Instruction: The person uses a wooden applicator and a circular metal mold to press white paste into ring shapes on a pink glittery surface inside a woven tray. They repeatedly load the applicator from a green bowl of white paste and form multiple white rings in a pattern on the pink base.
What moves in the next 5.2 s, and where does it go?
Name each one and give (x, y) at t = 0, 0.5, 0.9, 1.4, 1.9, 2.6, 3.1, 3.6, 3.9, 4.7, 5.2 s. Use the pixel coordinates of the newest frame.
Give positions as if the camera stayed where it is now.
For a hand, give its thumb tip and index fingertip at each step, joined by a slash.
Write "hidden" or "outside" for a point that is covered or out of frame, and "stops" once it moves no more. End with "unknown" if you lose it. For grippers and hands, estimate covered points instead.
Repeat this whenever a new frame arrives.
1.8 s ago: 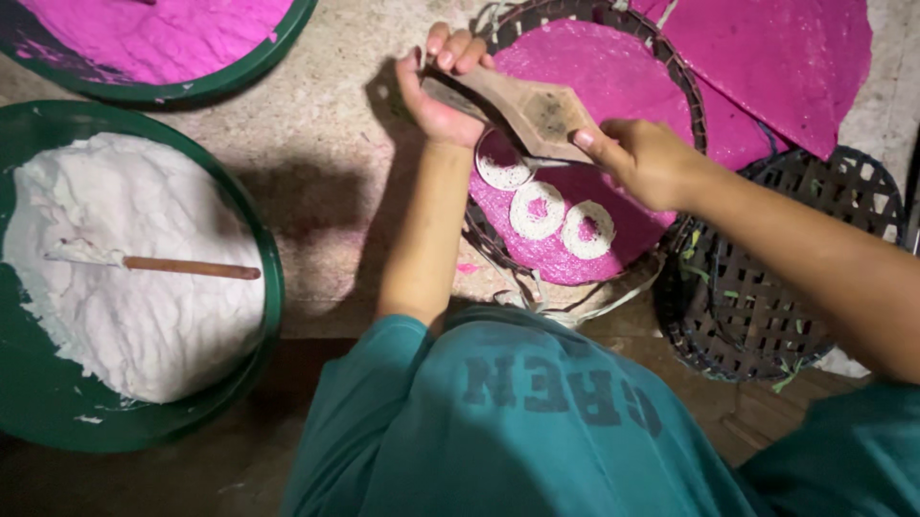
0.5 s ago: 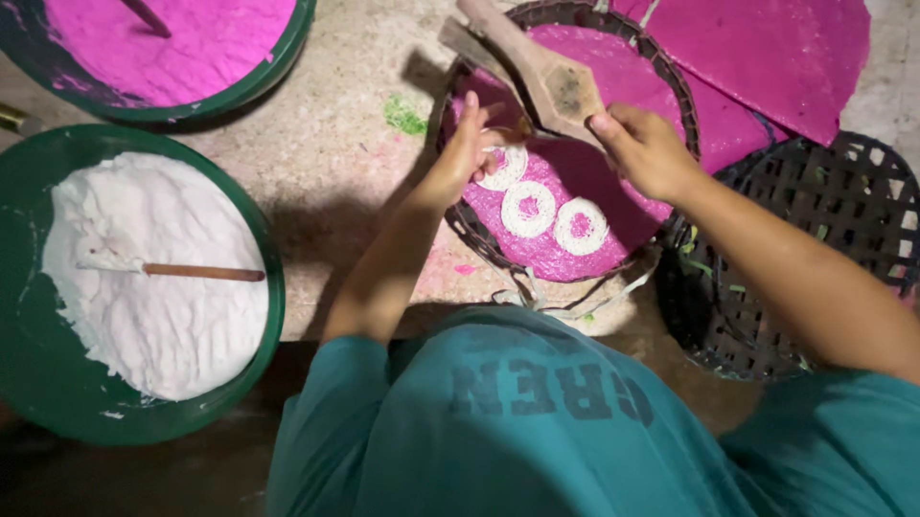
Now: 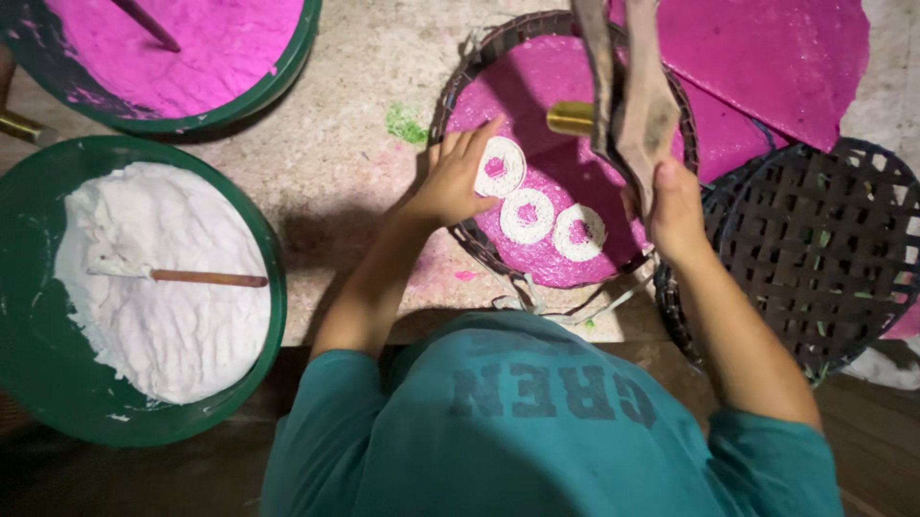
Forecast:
wooden press with brass nozzle: (627, 108) (638, 125) (550, 415) (188, 467) outside outside outside outside outside (1, 365) outside
thin ring mold: (497, 167) (466, 98) stops
wooden-handled spatula with white paste: (180, 276) (180, 276) (180, 276) (180, 276) (68, 301) (69, 244) (71, 306) (108, 302) (122, 276) (151, 291) (91, 342)
left hand: (496, 208)/(496, 119) (574, 184)/(594, 88) (533, 395)/(540, 375) outside/(167, 470) outside outside outside outside outside (33, 374)/outside outside
right hand: (671, 167)/(632, 179) (663, 242)/(667, 205) (624, 445)/(616, 363) (348, 319)/(318, 328) (21, 370)/(2, 350) outside outside outside outside outside outside

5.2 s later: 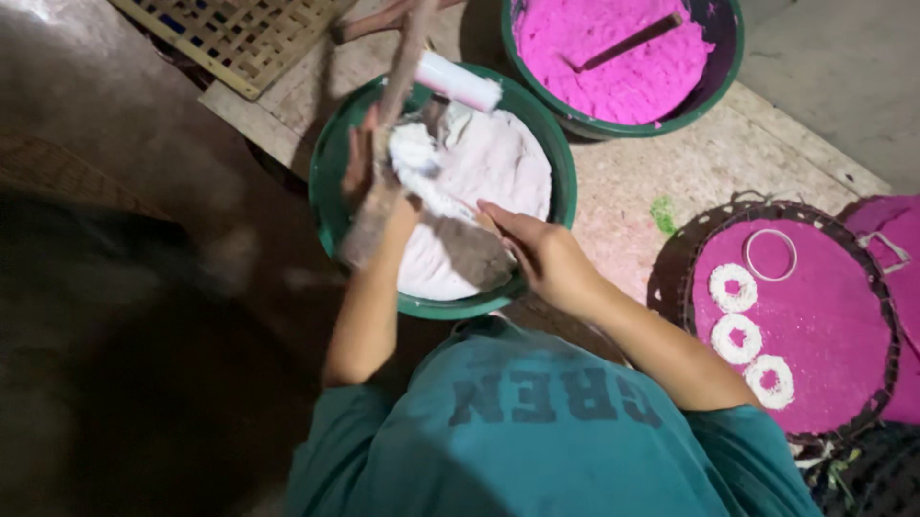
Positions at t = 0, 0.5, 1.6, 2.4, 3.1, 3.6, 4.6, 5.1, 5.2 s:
wooden press with brass nozzle: (405, 129) (387, 103) (795, 371) outside outside (829, 351) (864, 282) (879, 290) (882, 281)
thin ring mold: (770, 254) (770, 254) (770, 254) (770, 254) (777, 285) (859, 285) stops
wooden-handled spatula with white paste: (477, 218) (479, 213) (509, 185) stops
woven tray with pink liner: (791, 319) (791, 319) (791, 319) (828, 304) outside stops
left hand: (429, 144)/(401, 109) (401, 133)/(365, 90) (760, 391)/(775, 366) (746, 237)/(749, 224) (761, 309)/(780, 303) (868, 196)/outside (810, 177)/(839, 174) (823, 186)/(853, 191) (830, 174)/(858, 183)
right hand: (510, 236)/(482, 192) (508, 236)/(487, 204) (847, 421)/outside outside outside outside/(798, 392) outside/(854, 375) outside/(879, 370) outside/(879, 352)

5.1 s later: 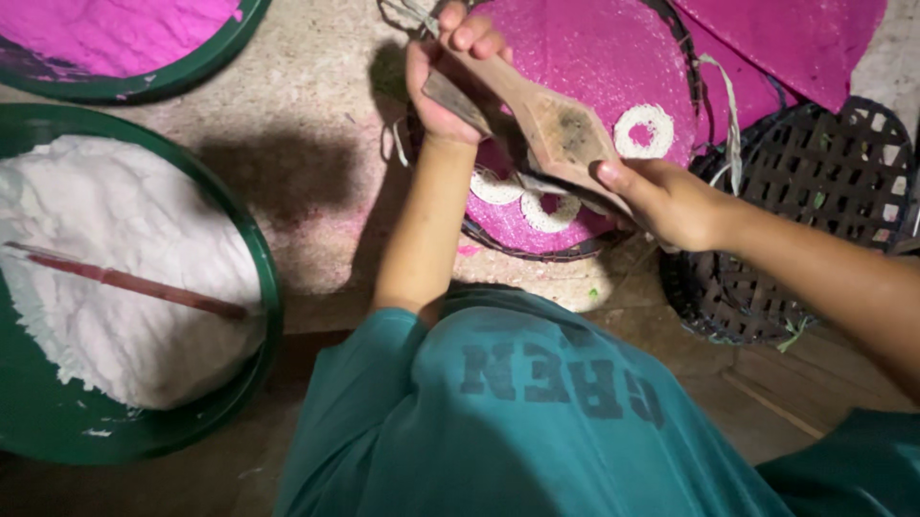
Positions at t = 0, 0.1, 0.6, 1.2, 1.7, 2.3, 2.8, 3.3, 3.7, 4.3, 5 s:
wooden press with brass nozzle: (543, 132) (540, 122) (513, 139) (704, 155) (722, 151) (554, 95) (512, 69) (483, 40) (518, 46) (560, 1) (671, 65)
thin ring mold: (497, 175) (497, 175) (499, 169) (500, 163) (501, 85) (493, 103) (493, 103) (493, 103) (493, 103) (493, 103) (501, 89)
left hand: (412, 48)/(444, 33) (407, 28)/(440, 21) (392, 46)/(427, 40) (494, 202)/(502, 119) (505, 118)/(500, 35) outside outside outside outside (467, 23)/(480, 35) (514, 125)/(482, 31)
right hand: (601, 164)/(603, 192) (595, 161)/(594, 175) (577, 179)/(573, 210) (770, 230)/(670, 211) (781, 236)/(683, 205) (622, 106)/(598, 159) (570, 76)/(595, 138) (539, 61)/(559, 94) (573, 58)/(597, 103) (616, 42)/(625, 82) (709, 131)/(643, 141)

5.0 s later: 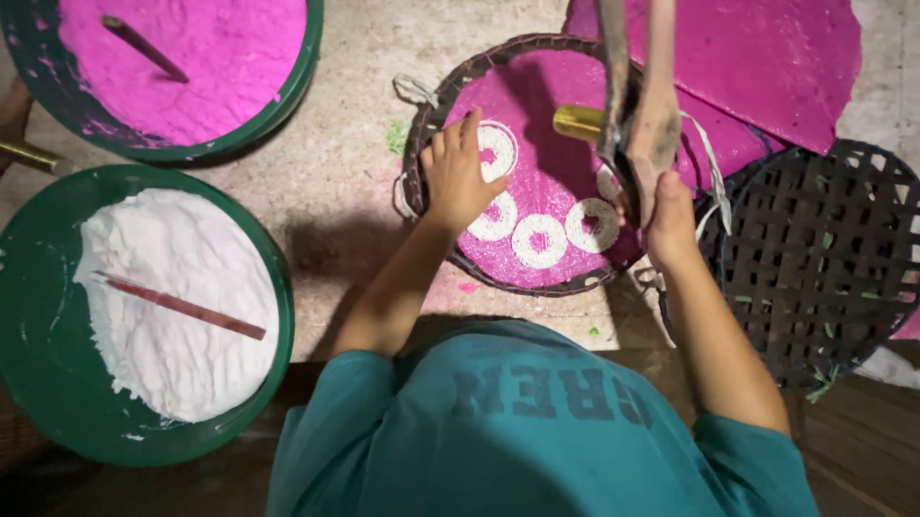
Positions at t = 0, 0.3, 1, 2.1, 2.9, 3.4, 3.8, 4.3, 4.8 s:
wooden press with brass nozzle: (638, 122) (700, 139) (729, 203) (661, 192) (438, 181) (439, 164) (450, 182) (498, 129) (663, 186)
thin ring mold: (489, 151) (503, 93) (446, 180) (468, 201) (444, 212) (444, 212) (444, 212) (444, 212) (485, 183)
woven tray with pink liner: (540, 164) (540, 164) (521, 169) (516, 163) stops
left hand: (508, 181)/(473, 106) (516, 129)/(485, 54) (419, 234)/(401, 206) (474, 229)/(460, 152) (314, 141)/(353, 150) (318, 124)/(355, 139) (333, 133)/(367, 151) (434, 182)/(415, 135) (484, 229)/(478, 153)
right hand: (678, 176)/(625, 188) (727, 207)/(664, 200) (742, 268)/(673, 246) (683, 251)/(628, 242) (483, 187)/(515, 213) (480, 174)/(513, 176) (486, 186)/(513, 199) (552, 150)/(567, 174) (690, 255)/(649, 258)

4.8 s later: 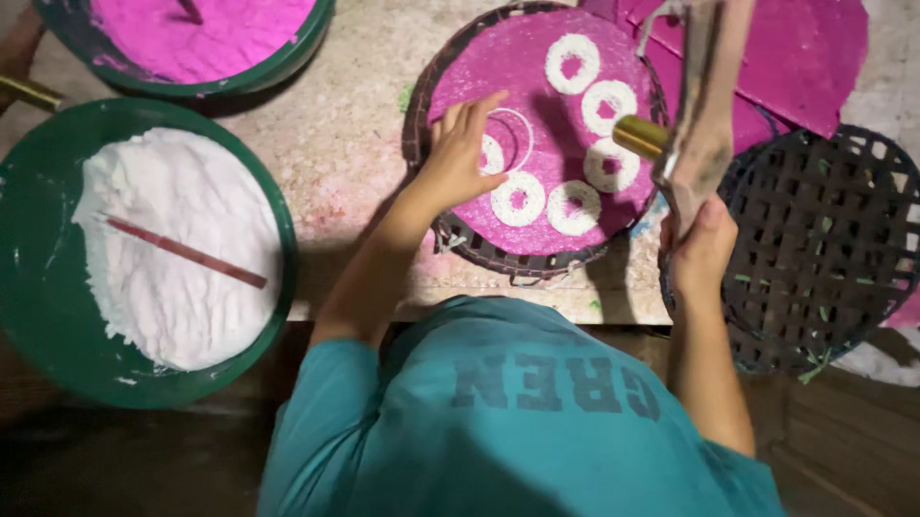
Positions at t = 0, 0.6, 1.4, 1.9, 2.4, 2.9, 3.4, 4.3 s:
wooden press with brass nozzle: (693, 136) (677, 217) outside outside outside outside outside outside
wooden-handled spatula with white paste: (181, 250) (181, 250) (181, 250) (181, 250) (106, 219) (140, 306) (95, 294) (102, 275)
left hand: (503, 181)/(503, 99) (583, 265)/(627, 177) outside/(296, 499) outside outside outside outside outside
right hand: (717, 204)/(671, 214) (689, 304)/(691, 295) outside/(440, 468) outside outside outside outside outside

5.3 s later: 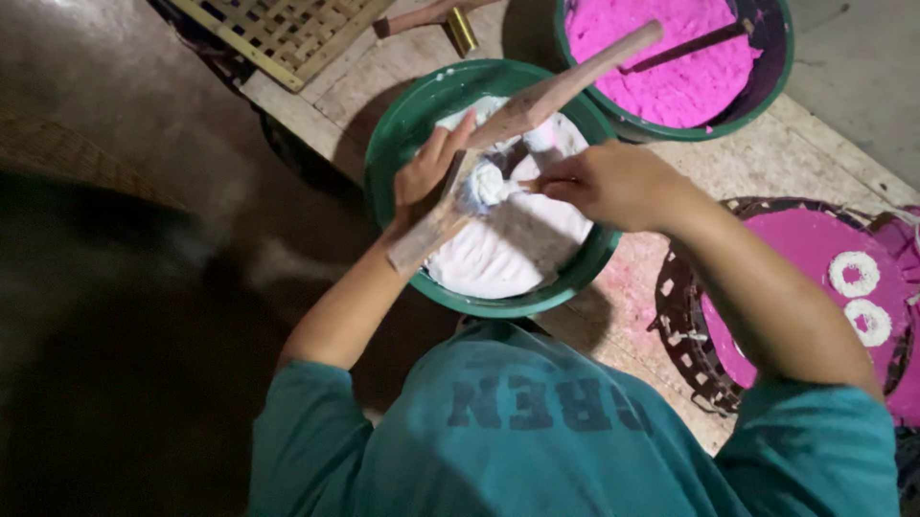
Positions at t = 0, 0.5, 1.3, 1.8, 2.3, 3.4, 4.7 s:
wooden press with brass nozzle: (482, 158) (450, 178) (430, 107) (755, 282) outside outside outside
wooden-handled spatula with white paste: (535, 187) (567, 192) (490, 202) (511, 218) stops
left hand: (471, 175)/(460, 118) (450, 188)/(440, 149) (435, 132)/(407, 83) (689, 322)/(699, 319) (862, 458)/(865, 412) outside outside
right hand: (555, 201)/(553, 193) (564, 213)/(557, 200) (525, 228)/(513, 200) outside/(878, 183) outside outside outside

